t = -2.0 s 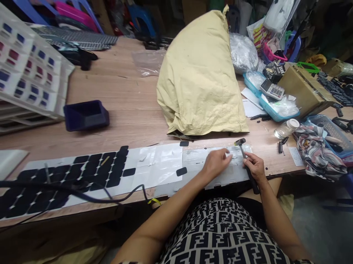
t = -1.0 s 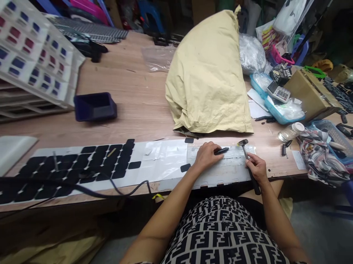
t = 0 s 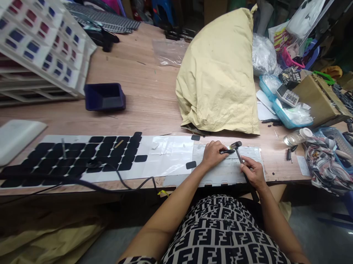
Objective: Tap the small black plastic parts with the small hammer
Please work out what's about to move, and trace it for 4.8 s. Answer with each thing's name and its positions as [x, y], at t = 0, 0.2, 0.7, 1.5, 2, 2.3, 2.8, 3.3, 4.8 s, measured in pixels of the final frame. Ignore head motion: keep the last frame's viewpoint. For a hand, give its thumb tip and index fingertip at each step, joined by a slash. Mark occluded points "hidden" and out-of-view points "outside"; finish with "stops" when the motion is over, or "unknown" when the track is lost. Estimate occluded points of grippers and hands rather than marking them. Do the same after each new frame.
small hammer with black handle: [244, 166] [244, 167] [253, 166] [253, 166] [254, 165] [253, 165] [252, 165] [252, 166] [254, 167]
small black plastic part: hidden hidden hidden hidden hidden hidden [206, 132] [227, 153] [232, 166]
left hand: [228, 153]/[228, 151] [228, 153]/[228, 151] [231, 159]/[231, 156] [237, 193]/[237, 190] [217, 127]/[218, 120] [214, 126]/[212, 124] [208, 133]/[206, 130] [223, 155]/[226, 152] [231, 169]/[234, 166]
right hand: [241, 164]/[238, 157] [241, 165]/[239, 158] [250, 158]/[249, 153] [251, 159]/[249, 153] [251, 159]/[249, 153] [251, 159]/[249, 153] [250, 159]/[248, 153] [249, 160]/[247, 153] [253, 161]/[250, 155]

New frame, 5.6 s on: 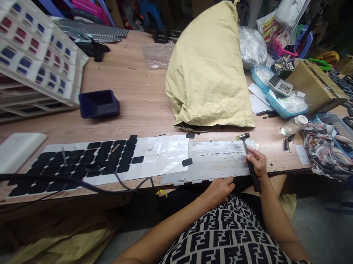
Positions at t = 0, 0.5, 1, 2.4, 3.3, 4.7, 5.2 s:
small hammer with black handle: [249, 161] [249, 161] [248, 161] [248, 161] [250, 160] [235, 161] [238, 161]
small black plastic part: hidden hidden [212, 137] [223, 147] hidden hidden hidden
left hand: [227, 189]/[230, 192] [210, 127]/[205, 126] [211, 140]/[211, 136] [223, 149]/[223, 145] [233, 187]/[235, 185] [222, 149]/[220, 146] [222, 149]/[221, 145]
right hand: [247, 155]/[244, 149] [247, 155]/[244, 149] [246, 156]/[243, 149] [245, 156]/[242, 149] [248, 155]/[245, 148] [232, 159]/[228, 151] [235, 157]/[233, 151]

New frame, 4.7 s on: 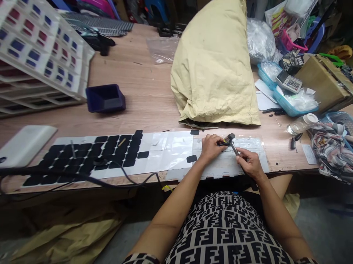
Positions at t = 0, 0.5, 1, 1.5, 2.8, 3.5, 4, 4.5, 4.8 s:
small hammer with black handle: [240, 159] [243, 159] [252, 157] [250, 158] [244, 160] [244, 159] [255, 157] stops
small black plastic part: [223, 144] [225, 144] [239, 179] hidden hidden hidden hidden hidden hidden
small black plastic part: hidden hidden hidden hidden [225, 142] [226, 143] [246, 186] hidden hidden
left hand: [226, 146]/[225, 143] [226, 146]/[225, 143] [237, 180]/[237, 178] [233, 187]/[236, 182] [227, 145]/[227, 141] [227, 145]/[228, 142] [239, 184]/[239, 185] [233, 189]/[229, 187] [239, 158]/[235, 162]
right hand: [237, 157]/[233, 149] [240, 156]/[238, 149] [251, 150]/[247, 145] [248, 153]/[245, 146] [241, 156]/[238, 149] [242, 157]/[239, 149] [254, 151]/[249, 144] stops

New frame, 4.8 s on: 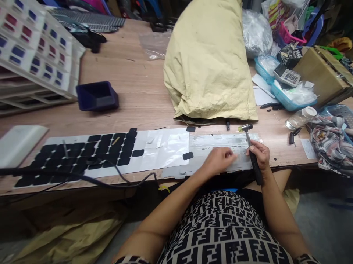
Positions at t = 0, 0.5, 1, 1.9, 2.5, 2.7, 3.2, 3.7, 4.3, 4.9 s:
small hammer with black handle: [253, 153] [251, 154] [240, 156] [253, 154] [252, 155] [252, 155] [251, 155] [251, 155] [241, 157] [244, 157]
small black plastic part: [228, 125] [227, 135] [221, 139] [235, 161] hidden hidden hidden hidden hidden hidden
left hand: [236, 154]/[232, 158] [226, 137]/[225, 136] [224, 142]/[224, 139] [235, 165]/[234, 163] [231, 180]/[229, 177] [235, 191]/[235, 190] [213, 119]/[208, 118] [220, 142]/[220, 140] [226, 144]/[225, 141] [227, 144]/[226, 141]
right hand: [250, 147]/[247, 140] [249, 148]/[245, 141] [236, 154]/[232, 146] [252, 148]/[248, 141] [250, 150]/[247, 143] [249, 150]/[246, 143] [249, 150]/[246, 143] [248, 151]/[245, 143] [237, 156]/[234, 147] [241, 154]/[238, 147]

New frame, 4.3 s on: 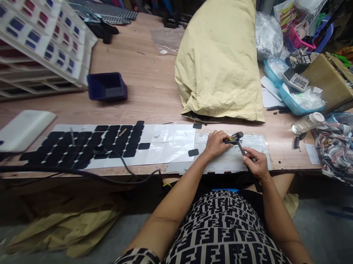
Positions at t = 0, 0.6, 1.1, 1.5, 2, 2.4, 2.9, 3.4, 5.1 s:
small hammer with black handle: [247, 158] [248, 158] [258, 157] [257, 158] [260, 157] [262, 158] [250, 158] [245, 158] [257, 159]
small black plastic part: [230, 142] [230, 143] [245, 188] hidden hidden hidden hidden hidden hidden
left hand: [231, 144]/[230, 141] [231, 144]/[231, 141] [241, 189]/[243, 187] [235, 188]/[235, 186] [240, 128]/[238, 124] [244, 126]/[241, 125] [233, 144]/[233, 139] [233, 143]/[234, 141] [232, 184]/[231, 180]
right hand: [243, 157]/[239, 148] [246, 155]/[243, 148] [257, 152]/[253, 144] [255, 153]/[252, 145] [260, 151]/[257, 143] [262, 151]/[258, 144] [246, 156]/[244, 148] [242, 156]/[239, 148] [256, 153]/[253, 145]

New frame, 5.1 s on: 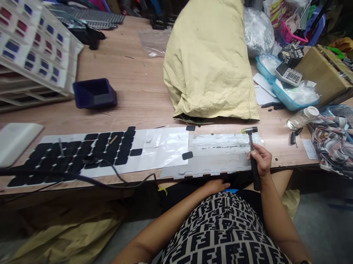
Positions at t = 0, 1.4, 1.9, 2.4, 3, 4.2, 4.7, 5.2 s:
small hammer with black handle: [253, 157] [257, 157] [246, 157] [237, 157] [246, 158] [251, 157] [256, 153] [254, 156]
left hand: [231, 184]/[230, 180] [223, 143]/[228, 137] [226, 143]/[228, 138] [226, 143]/[227, 131] [227, 142]/[230, 137] unknown
right hand: [252, 152]/[249, 143] [257, 150]/[255, 142] [243, 154]/[241, 146] [235, 156]/[232, 147] [244, 153]/[242, 144] [250, 151]/[248, 142] [257, 150]/[255, 141] [256, 150]/[254, 142]

